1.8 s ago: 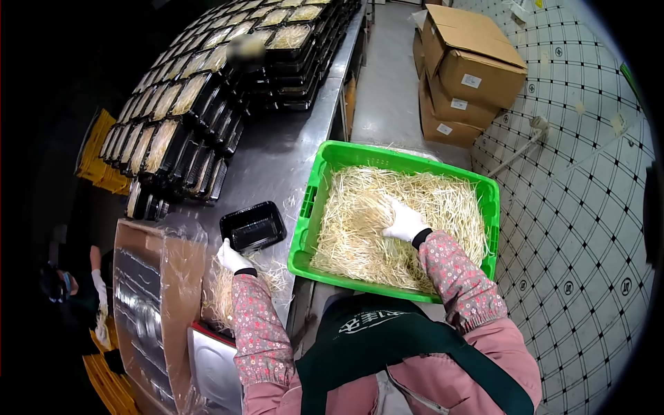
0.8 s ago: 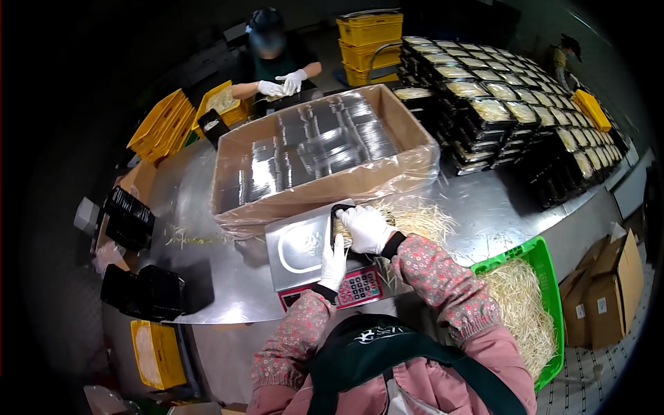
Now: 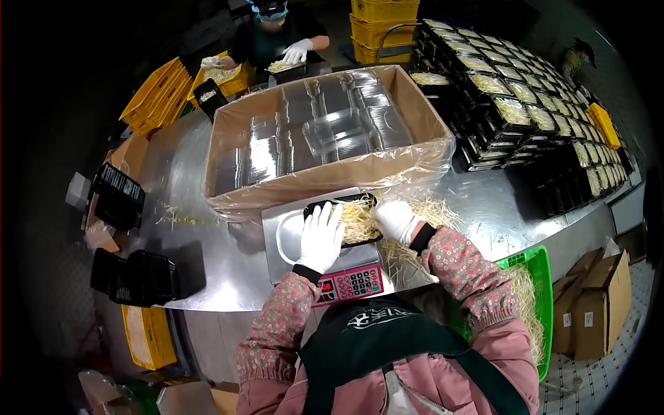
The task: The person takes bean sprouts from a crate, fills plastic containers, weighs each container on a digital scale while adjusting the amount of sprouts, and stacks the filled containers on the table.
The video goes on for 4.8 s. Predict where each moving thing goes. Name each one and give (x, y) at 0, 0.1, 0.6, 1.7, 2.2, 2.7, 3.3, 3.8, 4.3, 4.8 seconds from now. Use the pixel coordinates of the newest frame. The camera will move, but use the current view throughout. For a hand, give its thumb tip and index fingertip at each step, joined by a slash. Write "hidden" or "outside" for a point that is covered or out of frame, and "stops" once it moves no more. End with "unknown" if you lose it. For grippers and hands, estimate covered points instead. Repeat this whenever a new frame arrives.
clear plastic lid: (338, 133) (338, 133) (338, 133) (338, 133) (338, 133) hidden hidden (334, 129) (318, 180) (344, 218)
left hand: (341, 229)/(338, 207) (341, 229)/(338, 206) (306, 250)/(277, 214) (342, 230)/(338, 207) (353, 252)/(339, 202) (366, 231)/(356, 197) (351, 220)/(348, 208) (337, 217)/(332, 201) (271, 192)/(275, 181) (311, 206)/(305, 201)
right hand: (377, 221)/(380, 217) (380, 218)/(382, 216) (439, 208)/(443, 209) (366, 214)/(365, 207) (412, 221)/(409, 185) (404, 200)/(406, 198) (341, 230)/(353, 197) (355, 135)/(353, 134) (360, 190)/(354, 183) (368, 191)/(370, 188)

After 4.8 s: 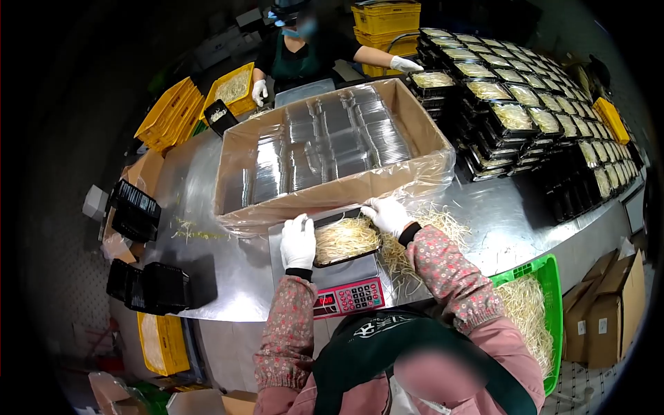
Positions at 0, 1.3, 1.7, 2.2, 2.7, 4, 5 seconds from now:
black plastic tray: (344, 240) (455, 233) (529, 196) (527, 187) stops
handful of bean sprouts: (344, 240) (454, 234) (529, 195) (529, 186) stops
clear plastic lid: (342, 234) (458, 232) (530, 194) (529, 186) stops
stack of black plastic trays: (163, 287) (163, 287) (163, 287) (163, 287) (163, 287) (177, 286) (225, 282)
left hand: (310, 224)/(305, 219) (405, 234)/(400, 218) (408, 223)/(409, 217) (381, 231)/(381, 225) (246, 273)/(213, 275) (186, 303)/(179, 304) (296, 221)/(294, 217)
right hand: (364, 208)/(368, 205) (484, 232)/(480, 225) (524, 207)/(527, 210) (510, 198)/(509, 202) (466, 230)/(465, 227) (390, 244)/(391, 246) (404, 286)/(405, 282)

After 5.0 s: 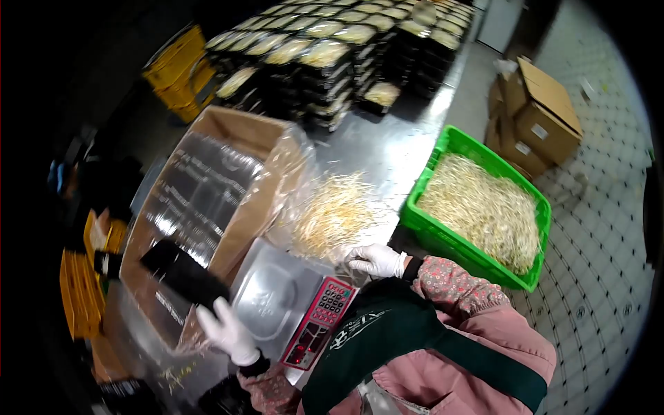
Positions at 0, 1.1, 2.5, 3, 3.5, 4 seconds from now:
black plastic tray: (185, 274) (358, 175) stops
left hand: (219, 304)/(215, 301) (448, 186)/(448, 182) (454, 225)/(469, 200) (460, 186)/(468, 169) (454, 207)/(458, 174) (459, 201)/(467, 188)
right hand: (351, 265)/(349, 261) (524, 216)/(536, 213) (481, 234)/(483, 211) (495, 198)/(493, 175) (470, 219)/(482, 187) (498, 181)/(499, 170)

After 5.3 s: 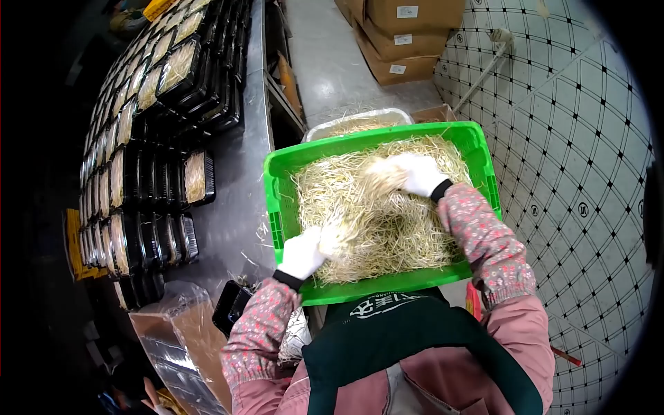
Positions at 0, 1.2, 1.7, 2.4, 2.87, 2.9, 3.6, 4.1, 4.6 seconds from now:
black plastic tray: (232, 307) (232, 307) (237, 304) (229, 365) (257, 398) (258, 400) (259, 406) stops
handful of bean sprouts: (380, 179) (332, 237) (343, 228) (252, 321) (262, 390) stops
left hand: (333, 244)/(323, 234) (311, 273)/(303, 258) (226, 327)/(225, 328) (232, 380)/(210, 382) (264, 414)/outside outside (262, 412)/(247, 413) outside outside
right hand: (383, 178)/(379, 165) (348, 251)/(334, 215) (356, 239)/(343, 210) (258, 344)/(237, 335) (267, 412)/(250, 414) (269, 413)/(252, 414) (250, 395)/(248, 393) (231, 342)/(229, 336) outside

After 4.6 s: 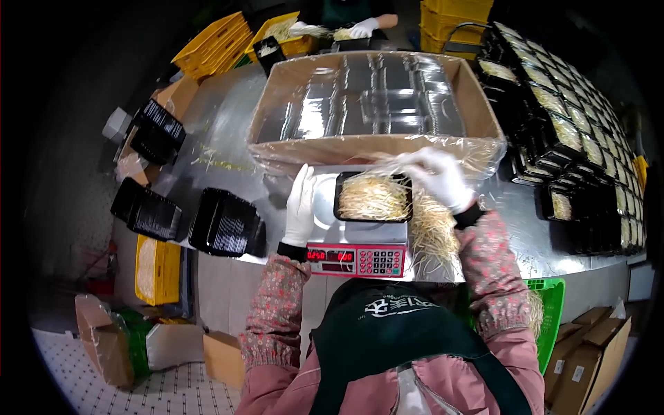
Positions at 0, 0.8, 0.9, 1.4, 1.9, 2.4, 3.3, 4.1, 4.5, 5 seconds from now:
black plastic tray: (373, 197) (373, 197) (373, 197) (373, 197) (373, 197) (373, 197) (374, 202) (446, 231) (560, 212) (568, 202)
handful of bean sprouts: (373, 197) (373, 197) (373, 197) (381, 202) (380, 195) (380, 195) (374, 202) (446, 232) (561, 210) (571, 201)
clear plastic lid: hidden hidden hidden hidden (404, 112) (389, 141) (373, 197) (450, 231) (562, 210) (571, 201)
left hand: (307, 181)/(308, 166) (367, 198)/(369, 174) (369, 197)/(371, 174) (380, 196)/(379, 183) (349, 180)/(349, 168) (317, 153)/(325, 145) (341, 185)/(342, 178) (406, 225)/(404, 218) (437, 204)/(436, 195) (335, 199)/(331, 193)
right hand: (407, 173)/(405, 164) (462, 197)/(464, 191) (447, 190)/(451, 176) (374, 184)/(382, 172) (419, 113)/(419, 111) (425, 149)/(421, 141) (400, 178)/(400, 180) (473, 233)/(475, 224) (563, 224)/(561, 226) (563, 218)/(556, 218)

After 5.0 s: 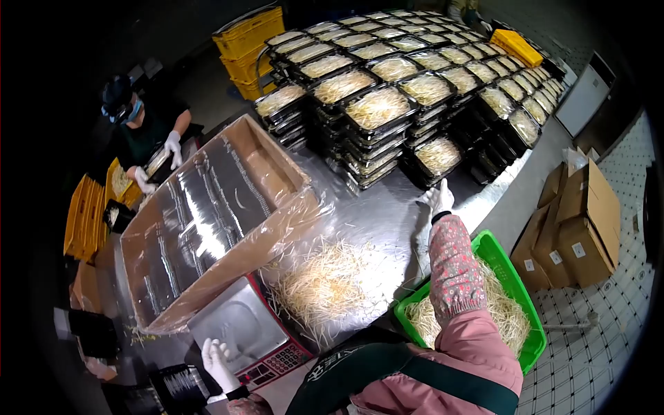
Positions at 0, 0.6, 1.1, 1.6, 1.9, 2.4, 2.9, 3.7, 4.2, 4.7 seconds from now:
black plastic tray: hidden (159, 395) (154, 391) (299, 278) (354, 257) (360, 257) stops
handful of bean sprouts: hidden hidden hidden hidden hidden (515, 342) (550, 344) (481, 310) hidden hidden
left hand: (212, 346)/(209, 340) (174, 392)/(167, 392) (159, 385)/(162, 393) (285, 318)/(291, 314) (351, 281)/(362, 273) (467, 326)/(469, 320) (476, 308)/(475, 303) (483, 313)/(481, 308) (460, 310)/(461, 297) (444, 296)/(448, 277)
right hand: (441, 177)/(435, 182) (406, 210)/(396, 209) (371, 273)/(368, 266) (387, 335)/(384, 327) (441, 370)/(448, 357) (504, 347)/(523, 346) (538, 356)/(551, 344) (478, 320)/(486, 313) (487, 337)/(498, 329) (483, 337)/(502, 336)

